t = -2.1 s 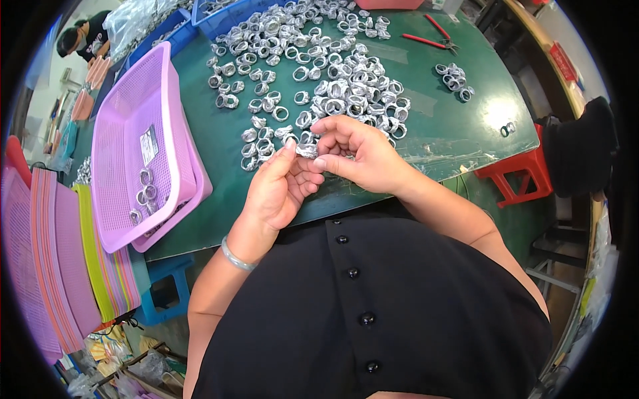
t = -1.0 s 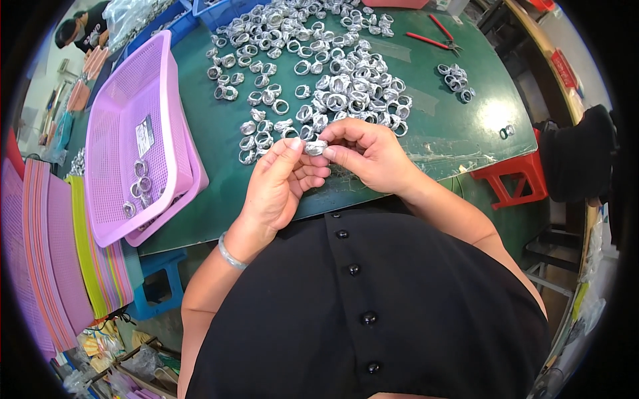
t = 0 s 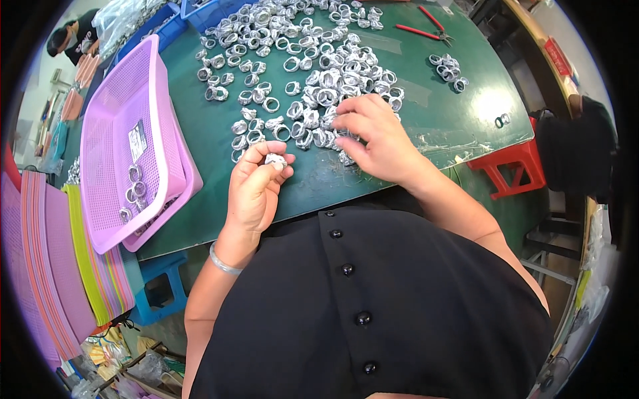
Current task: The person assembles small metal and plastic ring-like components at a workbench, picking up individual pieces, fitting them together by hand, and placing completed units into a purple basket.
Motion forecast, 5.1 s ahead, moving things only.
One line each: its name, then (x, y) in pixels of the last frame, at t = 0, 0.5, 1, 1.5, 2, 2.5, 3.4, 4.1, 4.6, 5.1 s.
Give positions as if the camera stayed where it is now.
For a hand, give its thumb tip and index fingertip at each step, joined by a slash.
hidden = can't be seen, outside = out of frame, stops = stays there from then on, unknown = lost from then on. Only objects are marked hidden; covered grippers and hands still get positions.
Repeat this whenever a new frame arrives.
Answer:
silver metal ring: (276, 162) (271, 172) (289, 184) (288, 186) (289, 187) hidden hidden (271, 192) (268, 190) hidden
silver metal ring: hidden (319, 142) (304, 150) (301, 150) (300, 151) (305, 150) (306, 151) (272, 181) (271, 176) hidden
silver metal ring: hidden hidden hidden hidden hidden hidden hidden hidden (305, 120) (292, 138)
left hand: (277, 162)/(282, 142) (294, 158)/(294, 148) (291, 146)/(304, 160) (287, 145)/(307, 163) (289, 147)/(307, 167) (296, 155)/(299, 151) (299, 158)/(299, 145) (257, 162)/(274, 170) (269, 155)/(278, 148) (276, 144)/(286, 137)
right hand: (345, 140)/(339, 126) (327, 148)/(324, 131) (319, 162)/(314, 140) (320, 154)/(316, 141) (324, 152)/(314, 143) (319, 154)/(311, 138) (315, 166)/(307, 135) (306, 118)/(306, 115) (308, 126)/(296, 116) (297, 143)/(293, 142)

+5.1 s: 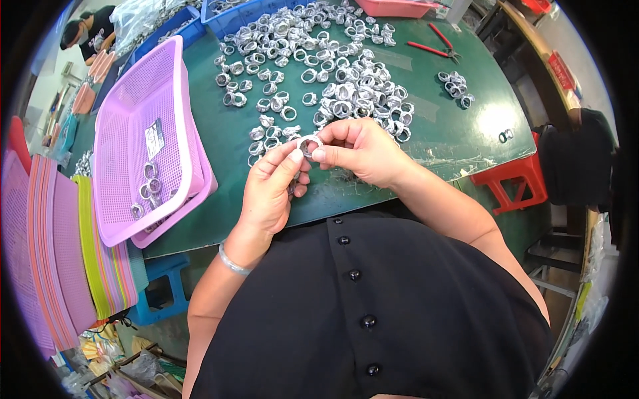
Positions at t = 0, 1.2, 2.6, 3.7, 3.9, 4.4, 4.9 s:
silver metal ring: (310, 147) (279, 167) (268, 178) (270, 180) (271, 180) (276, 186) (283, 190)
small round metal disc: hidden hidden (457, 110) (448, 120) (447, 117) (462, 103) (473, 93)
left hand: (294, 151)/(303, 145) (264, 163)/(285, 155) (254, 166)/(272, 164) (257, 170)/(273, 166) (257, 172)/(274, 166) (265, 171)/(277, 171) (273, 167)/(290, 174)
right hand: (315, 151)/(310, 150) (400, 116)/(398, 106) (446, 120)/(454, 112) (438, 132)/(443, 123) (441, 124)/(446, 116) (468, 92)/(472, 85) (369, 93)/(372, 88)

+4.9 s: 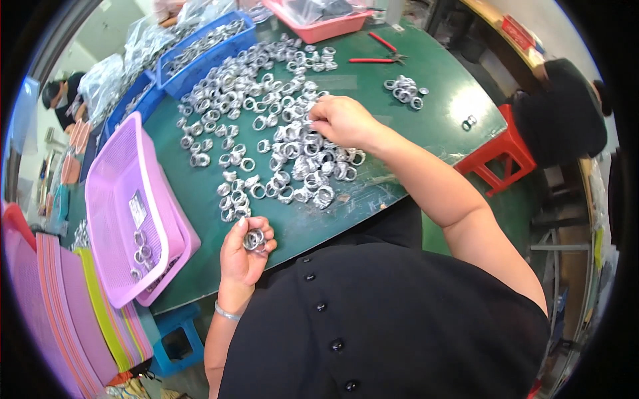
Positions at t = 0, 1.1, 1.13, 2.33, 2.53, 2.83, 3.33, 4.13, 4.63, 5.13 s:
silver metal ring: (309, 122) (264, 204) (264, 205) (273, 206) (272, 206) (267, 207) (252, 230) hidden hidden hidden
left hand: (239, 220)/(255, 224) (253, 207)/(265, 206) (253, 207)/(266, 206) (263, 211)/(266, 191) (264, 211)/(270, 190) (255, 213)/(271, 192) (236, 221)/(246, 212) (252, 204)/(266, 210) (253, 203)/(271, 212) (253, 203)/(274, 221)
right hand: (312, 126)/(314, 120) (275, 208)/(270, 207) (276, 209)/(271, 208) (289, 208)/(280, 199) (288, 209)/(276, 193) (294, 198)/(281, 184) (285, 191)/(282, 184) (275, 215)/(255, 192) (279, 210)/(260, 188) (281, 196)/(269, 196)

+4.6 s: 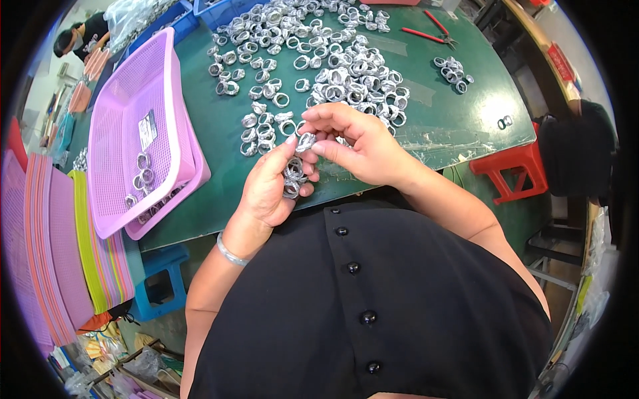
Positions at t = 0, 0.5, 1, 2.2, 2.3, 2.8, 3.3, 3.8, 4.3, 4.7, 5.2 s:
silver metal ring: (306, 143) (311, 142) (311, 142) (108, 135) (109, 121) hidden hidden hidden hidden hidden hidden
silver metal ring: hidden hidden hidden hidden hidden hidden (310, 142) (307, 150) (304, 154) (274, 172) (281, 181)
left hand: (288, 137)/(306, 150) (289, 136)/(308, 160) (291, 136)/(310, 160) (124, 150)/(112, 148) (112, 133)/(103, 130) (226, 170)/(227, 150) (298, 147)/(312, 138) (304, 161)/(302, 130) (307, 169)/(285, 123) (267, 160)/(278, 151) (283, 148)/(294, 148)
right hand: (318, 148)/(304, 120) (324, 134)/(309, 132) (324, 133)/(311, 135) (338, 115)/(332, 102) (329, 116)/(325, 105) (328, 115)/(331, 111) (323, 141)/(321, 140) (328, 154)/(319, 141) (333, 139)/(324, 123) (308, 140)/(316, 119) (304, 153)/(312, 134)

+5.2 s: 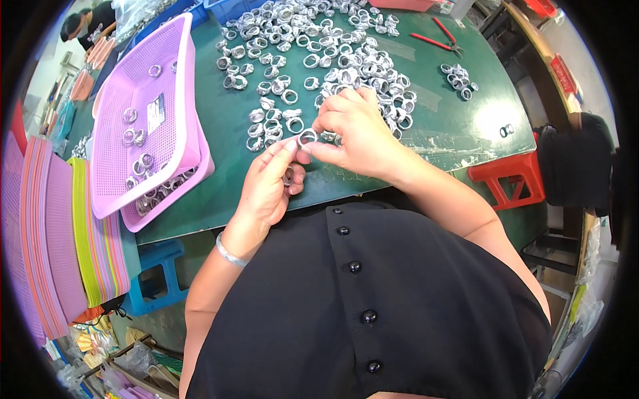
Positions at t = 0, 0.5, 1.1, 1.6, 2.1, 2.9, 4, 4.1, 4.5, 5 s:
silver metal ring: (288, 177) (286, 180) (295, 180) (301, 175) (318, 168) (317, 169) (309, 159) hidden hidden hidden
silver metal ring: (308, 139) (400, 76) (420, 65) (434, 58) stops
silver metal ring: hidden hidden hidden (356, 103) (336, 136) (336, 135) (340, 146) (327, 141) (306, 162) (306, 163)
left hand: (291, 144)/(302, 145) (288, 148)/(305, 151) (301, 150)/(313, 154) (308, 143)/(321, 145) (316, 130)/(337, 138) (319, 132)/(334, 146) (335, 156)/(330, 142) (325, 154)/(320, 142) (296, 143)/(310, 135) (313, 130)/(317, 128)
right hand: (313, 150)/(321, 131) (394, 85)/(408, 81) (412, 96)/(412, 84) (363, 111)/(362, 100) (346, 149)/(348, 111) (351, 135)/(332, 131) (354, 145)/(339, 117) (362, 130)/(347, 107) (346, 96)/(352, 85) (340, 110)/(342, 93)

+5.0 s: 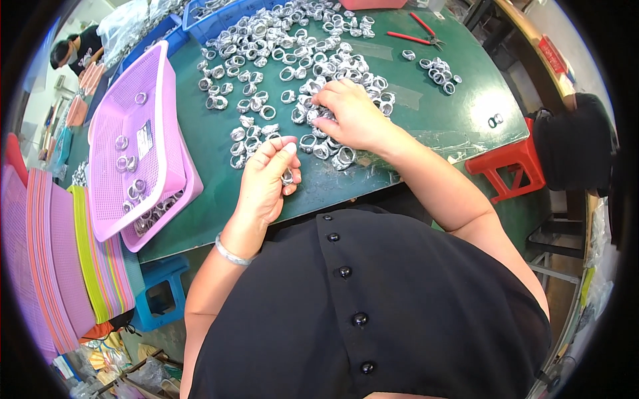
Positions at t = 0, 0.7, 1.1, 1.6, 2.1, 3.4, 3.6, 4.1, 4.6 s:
silver metal ring: hidden (299, 141) (299, 150) (289, 152) (287, 156) (295, 182) (294, 183) (295, 184) (284, 171)
left hand: (289, 145)/(294, 142) (290, 147)/(293, 143) (283, 148)/(300, 148) (273, 148)/(296, 145) (270, 153)/(292, 140) (287, 146)/(306, 158) (289, 148)/(306, 156) (294, 154)/(302, 154) (314, 171)/(302, 151)
right hand: (317, 120)/(318, 104) (308, 152)/(293, 120) (304, 161)/(289, 116) (310, 165)/(296, 119) (342, 129)/(332, 110) (318, 165)/(300, 129) (321, 159)/(304, 126) (326, 152)/(312, 136) (322, 159)/(311, 146)

